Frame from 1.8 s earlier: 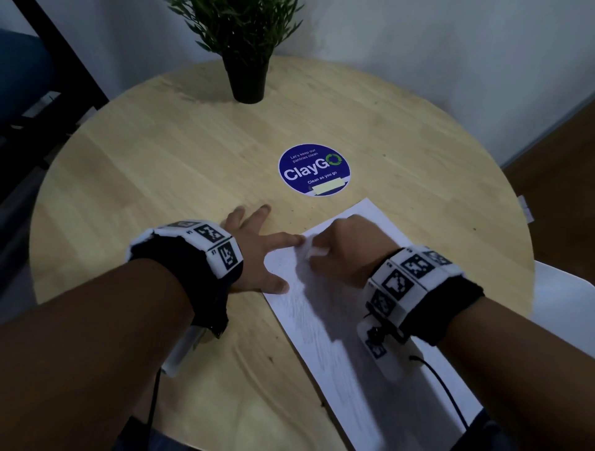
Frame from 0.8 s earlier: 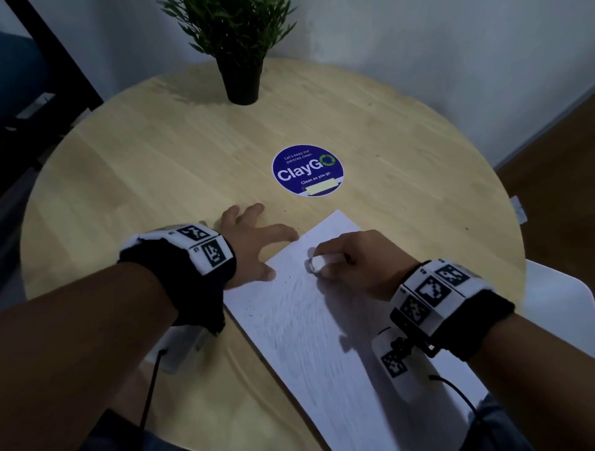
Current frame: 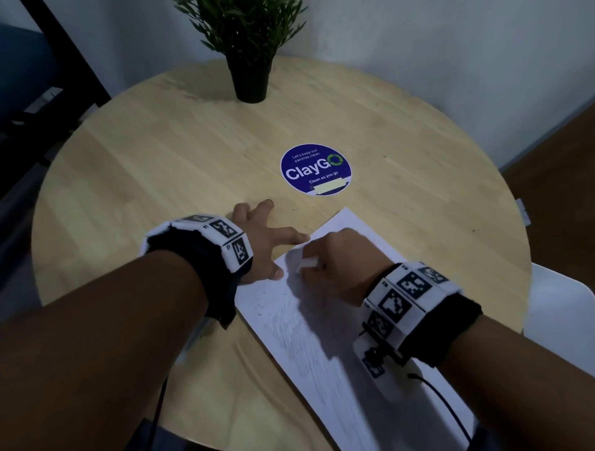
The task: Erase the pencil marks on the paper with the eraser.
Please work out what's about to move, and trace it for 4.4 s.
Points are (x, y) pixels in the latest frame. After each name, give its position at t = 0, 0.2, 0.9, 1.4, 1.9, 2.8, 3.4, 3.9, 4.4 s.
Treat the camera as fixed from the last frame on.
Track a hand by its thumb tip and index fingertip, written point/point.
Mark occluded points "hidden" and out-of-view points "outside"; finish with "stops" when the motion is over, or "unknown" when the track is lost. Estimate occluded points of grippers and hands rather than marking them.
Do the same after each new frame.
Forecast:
small white eraser: (310, 262) (320, 256) (319, 270) (379, 254) (374, 233) (352, 248) (364, 237) (351, 248) (333, 263)
left hand: (282, 269)/(306, 233) (282, 268)/(306, 232) (282, 269)/(306, 232) (279, 274)/(334, 222) (276, 293)/(336, 219) (273, 282)/(331, 219) stops
right hand: (301, 265)/(300, 262) (313, 258)/(323, 268) (312, 273)/(333, 282) (363, 251)/(373, 253) (372, 235)/(384, 245) (351, 244)/(360, 252) (361, 234)/(371, 245) (346, 245)/(361, 257) (327, 257)/(342, 270)

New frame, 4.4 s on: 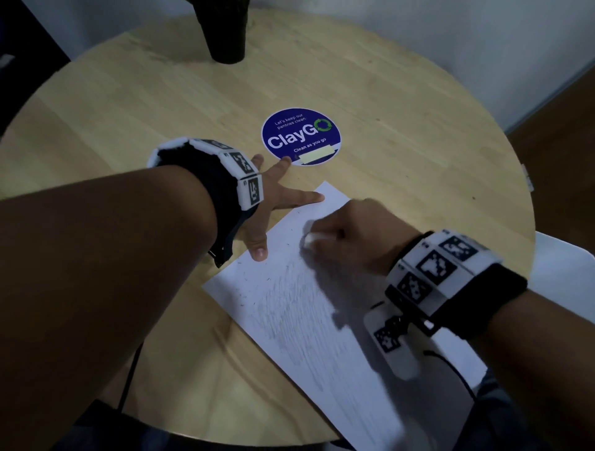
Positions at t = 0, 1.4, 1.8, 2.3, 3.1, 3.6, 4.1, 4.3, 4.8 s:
small white eraser: (319, 239) (307, 227) (290, 254) (327, 221) (272, 278) (366, 214) (370, 217) (369, 217) (350, 216)
left hand: (256, 258)/(317, 191) (256, 259)/(316, 189) (256, 259)/(317, 191) (258, 262)/(317, 190) (259, 262)/(317, 190) (257, 260)/(316, 189) (316, 218)/(312, 195) (303, 230)/(325, 182) (306, 226)/(334, 184)
right hand: (312, 233)/(329, 245) (297, 228)/(306, 235) (288, 250)/(294, 256) (323, 219)/(339, 230) (266, 274)/(282, 284) (360, 216)/(353, 220) (360, 211)/(355, 223) (361, 210)/(355, 222) (348, 210)/(354, 229)

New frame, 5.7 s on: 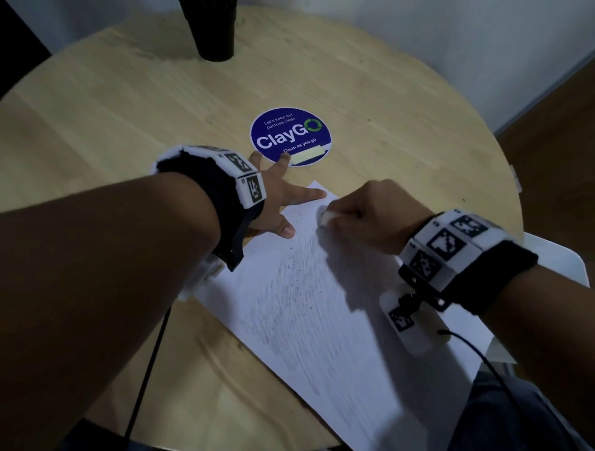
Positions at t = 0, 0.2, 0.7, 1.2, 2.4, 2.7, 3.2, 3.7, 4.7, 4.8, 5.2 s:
small white eraser: (333, 218) (336, 210) (341, 212) (338, 212) (320, 222) (328, 207) (298, 232) (314, 236) (331, 222) (309, 250) (320, 222)
left hand: (296, 230)/(320, 185) (296, 230)/(320, 184) (298, 230)/(320, 185) (297, 229)/(320, 185) (299, 243)/(320, 184) (276, 255)/(320, 182) stops
right hand: (331, 212)/(337, 223) (333, 205)/(339, 215) (339, 206)/(354, 212) (336, 208)/(361, 216) (317, 216)/(320, 224) (324, 202)/(327, 212) (297, 223)/(299, 226) (311, 231)/(330, 245) (323, 223)/(338, 233) (303, 245)/(318, 258) (318, 219)/(332, 231)

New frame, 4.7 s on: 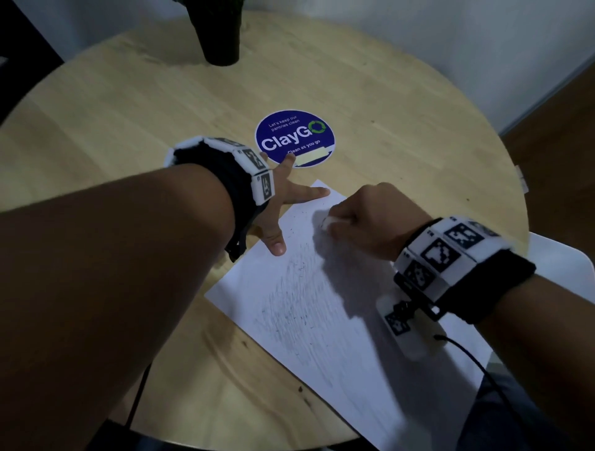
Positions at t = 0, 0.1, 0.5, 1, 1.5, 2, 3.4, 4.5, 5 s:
small white eraser: (335, 222) (313, 249) (324, 221) (319, 228) (320, 226) (318, 229) (301, 255) (308, 266) (309, 241)
left hand: (280, 255)/(323, 185) (279, 255)/(324, 185) (279, 255)/(323, 185) (278, 255)/(322, 186) (274, 263)/(310, 210) (239, 291)/(303, 215) stops
right hand: (327, 223)/(342, 233) (307, 244)/(322, 257) (322, 219)/(336, 230) (312, 230)/(319, 236) (313, 225)/(304, 226) (310, 225)/(312, 236) (296, 250)/(309, 257) (299, 261)/(320, 272) (299, 239)/(317, 244)

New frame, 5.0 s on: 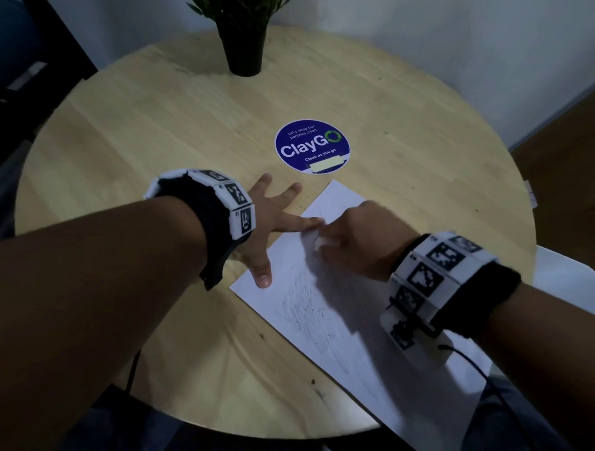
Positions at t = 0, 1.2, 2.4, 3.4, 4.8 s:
small white eraser: (324, 243) (317, 267) (333, 257) (318, 265) (318, 253)
right hand: (315, 241)/(332, 247) (308, 265)/(335, 272) (324, 253)/(336, 258) (311, 260)/(321, 265) (316, 251)/(313, 264)

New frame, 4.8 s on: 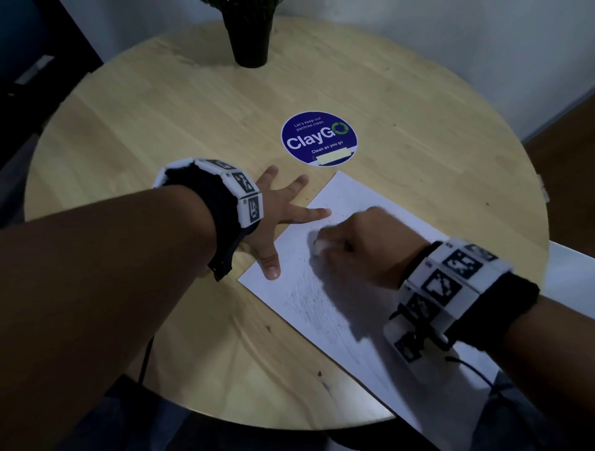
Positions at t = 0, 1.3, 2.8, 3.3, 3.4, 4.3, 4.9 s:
small white eraser: (325, 245) (313, 262) (330, 249) (308, 285) (326, 258) (311, 270) (300, 288)
right hand: (323, 244)/(319, 257) (313, 258)/(312, 268) (329, 249)/(333, 262) (303, 287)/(298, 301) (320, 256)/(326, 274) (307, 269)/(301, 281) (297, 281)/(300, 299)

